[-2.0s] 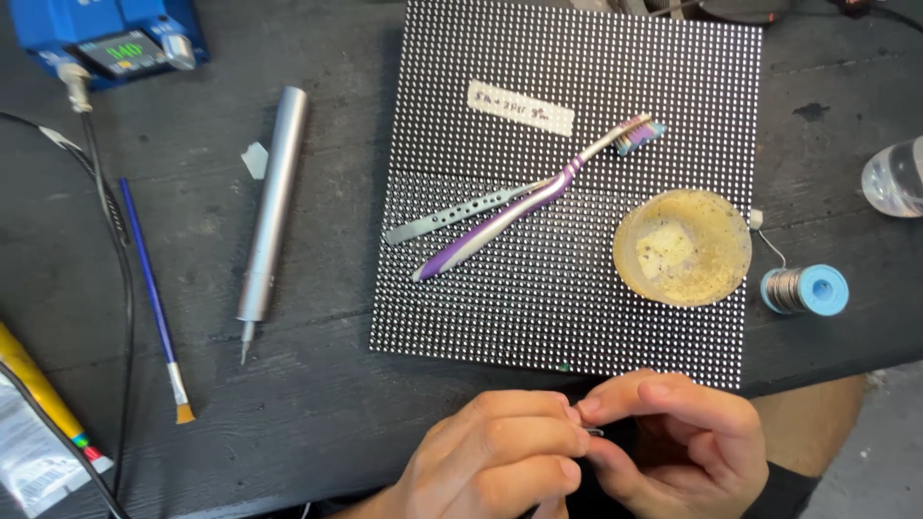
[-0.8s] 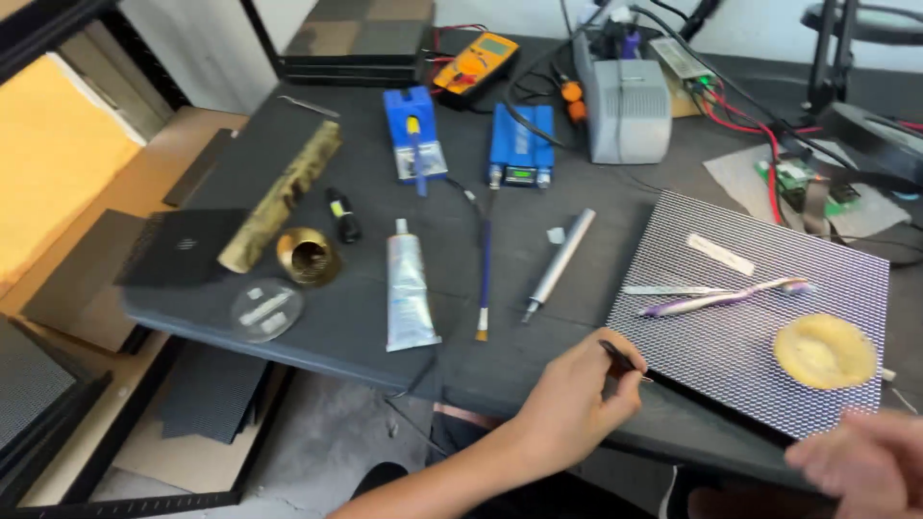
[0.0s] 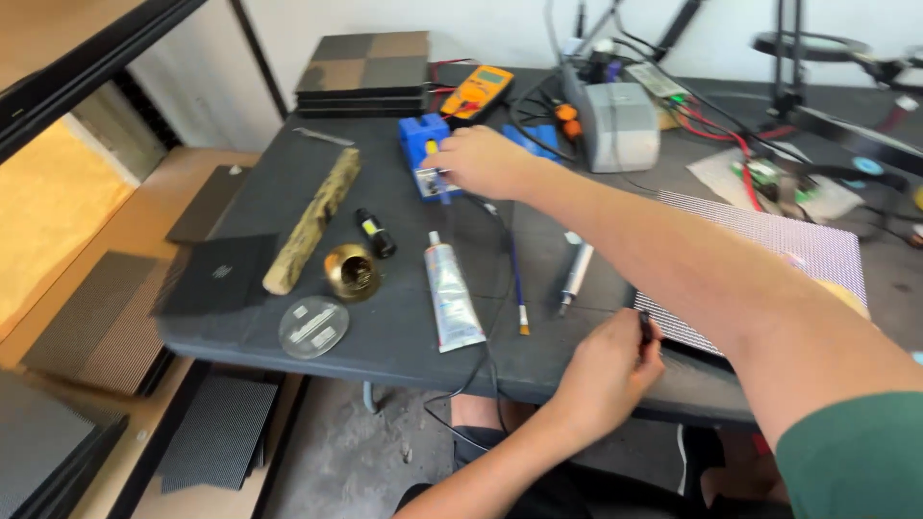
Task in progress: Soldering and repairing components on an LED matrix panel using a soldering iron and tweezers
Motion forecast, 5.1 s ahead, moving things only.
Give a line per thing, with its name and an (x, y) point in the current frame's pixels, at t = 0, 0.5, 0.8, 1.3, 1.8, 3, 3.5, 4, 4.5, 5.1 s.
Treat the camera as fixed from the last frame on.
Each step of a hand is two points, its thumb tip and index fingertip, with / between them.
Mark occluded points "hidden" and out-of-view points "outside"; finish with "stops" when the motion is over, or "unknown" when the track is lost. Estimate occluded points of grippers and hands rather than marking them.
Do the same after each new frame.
yellow and blue soldering iron: (434, 157) (821, 269) (787, 371) (741, 427) (731, 394) (736, 457) (738, 473) (733, 405) (764, 382) (740, 393)
black tweezers: (646, 330) (661, 328) (667, 326) (663, 327) (663, 323) (668, 324) (668, 325) (666, 333) (679, 326) (661, 324)
left hand: (650, 351)/(649, 339) (667, 343)/(675, 334) (674, 333)/(679, 323) (669, 320)/(674, 311) (668, 313)/(673, 311) (672, 312)/(678, 314) (672, 313)/(678, 315) (674, 327)/(679, 320) (686, 334)/(691, 325) (667, 319)/(672, 313)
right hand: (447, 181)/(428, 168) (912, 334)/(897, 284) (856, 419)/(809, 399) (733, 449)/(732, 446) (737, 413)/(726, 419) (739, 483)/(729, 476) (737, 496)/(729, 494) (759, 429)/(744, 419) (841, 419)/(781, 409) (753, 415)/(747, 414)

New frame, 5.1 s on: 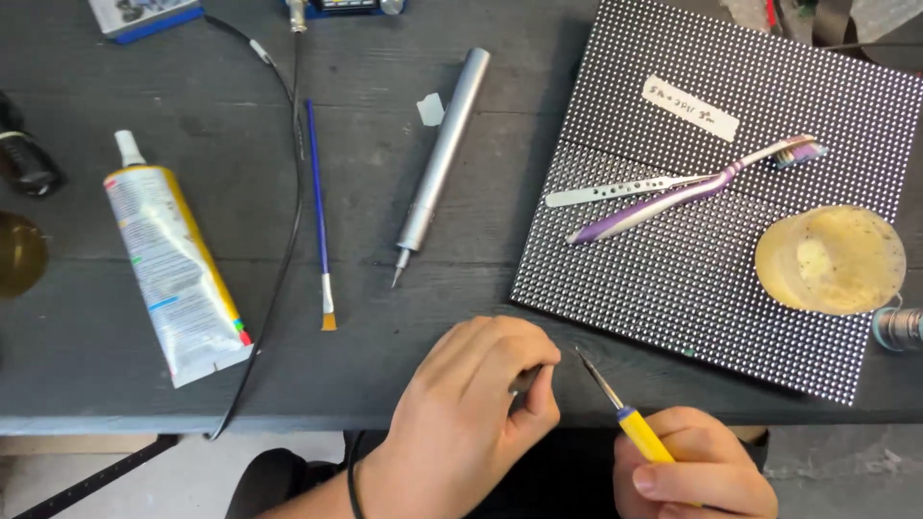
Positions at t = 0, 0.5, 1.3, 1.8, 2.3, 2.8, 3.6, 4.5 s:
yellow and blue soldering iron: (652, 447) (647, 446) (642, 462) (637, 474) (634, 480) (638, 479) (653, 459) (791, 374)
black tweezers: (525, 381) (526, 376) (537, 377) (544, 374) (543, 374) (543, 371) (539, 373) (606, 388)
left hand: (541, 361)/(548, 359) (541, 352)/(547, 350) (548, 349)/(557, 343) (558, 347)/(566, 340) (559, 344)/(566, 338) (562, 342)/(569, 336) (564, 345)/(570, 339) (652, 422)/(661, 414)
right hand: (664, 497)/(655, 494) (648, 495)/(635, 481) (641, 497)/(628, 487) (627, 498)/(625, 483) (626, 504)/(628, 482) (627, 502)/(629, 483) (638, 489)/(635, 488) (686, 445)/(696, 427)

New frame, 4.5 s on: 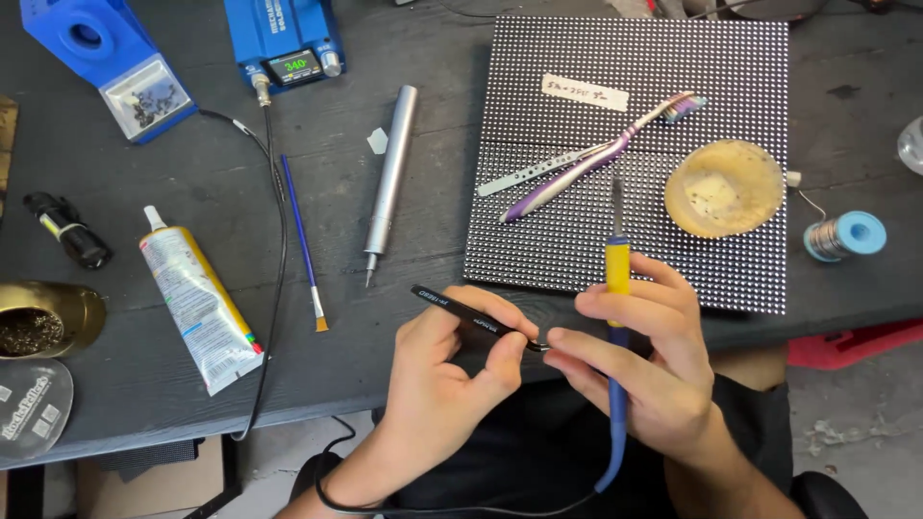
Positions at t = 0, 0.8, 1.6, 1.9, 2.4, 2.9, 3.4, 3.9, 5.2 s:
yellow and blue soldering iron: (617, 281) (754, 264) (747, 256) (745, 257) (740, 266) (735, 264) (732, 263) (729, 263) (718, 266)
black tweezers: (476, 317) (585, 297) (624, 323) (625, 325) (627, 325) (621, 325) (613, 329) (610, 332) (594, 340)
tiny LED component: (545, 347) hidden (679, 298) (683, 296) (678, 299) (677, 298) (670, 301) (664, 303) (644, 310)
left hand: (518, 337)/(517, 328) (622, 303)/(627, 284) (656, 316)/(663, 296) (656, 317)/(665, 296) (661, 318)/(666, 298) (655, 319)/(663, 295) (647, 319)/(657, 296) (641, 314)/(651, 300) (617, 318)/(628, 304)
right hand: (554, 353)/(555, 337) (685, 324)/(682, 311) (690, 303)/(681, 295) (684, 306)/(681, 295) (675, 311)/(678, 302) (679, 312)/(674, 302) (676, 311)/(669, 308) (676, 317)/(663, 311) (658, 318)/(655, 317)

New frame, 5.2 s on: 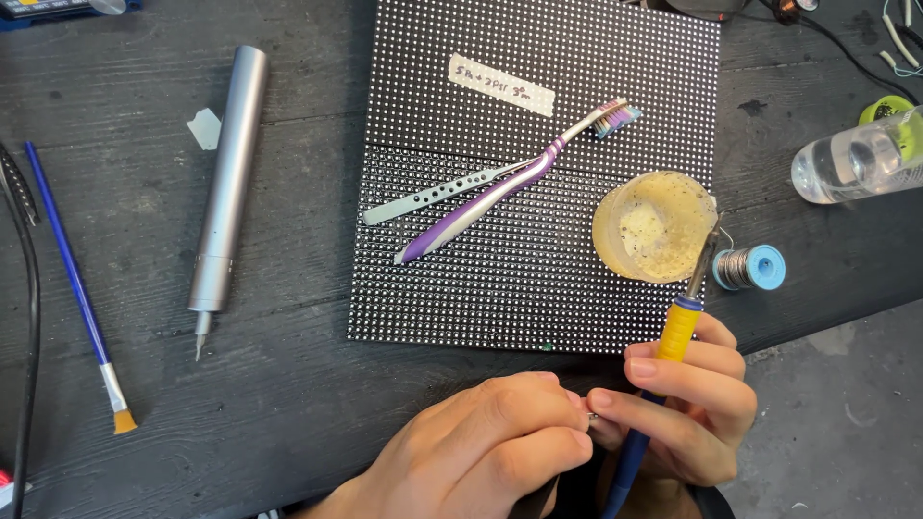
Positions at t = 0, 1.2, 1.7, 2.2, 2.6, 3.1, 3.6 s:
yellow and blue soldering iron: (674, 343) (710, 343) (839, 421) (841, 511) (787, 507) (712, 458) (621, 467)
black tweezers: (537, 497) (535, 495) (512, 377) (508, 412) hidden (539, 365) (553, 357)
tiny LED component: (593, 417) (613, 413) (619, 346) hidden hidden hidden hidden
left hand: (566, 454)/(583, 441) (577, 471)/(593, 443) (559, 369)/(582, 353) (555, 385)/(604, 365) (647, 352)/(653, 337) (569, 356)/(600, 348) (586, 336)/(590, 319)
right hand: (602, 412)/(595, 401) (622, 454)/(630, 400) outside/(812, 506) (851, 517)/outside (740, 480)/(771, 485) (683, 475)/(711, 490) (588, 467)/(596, 415)

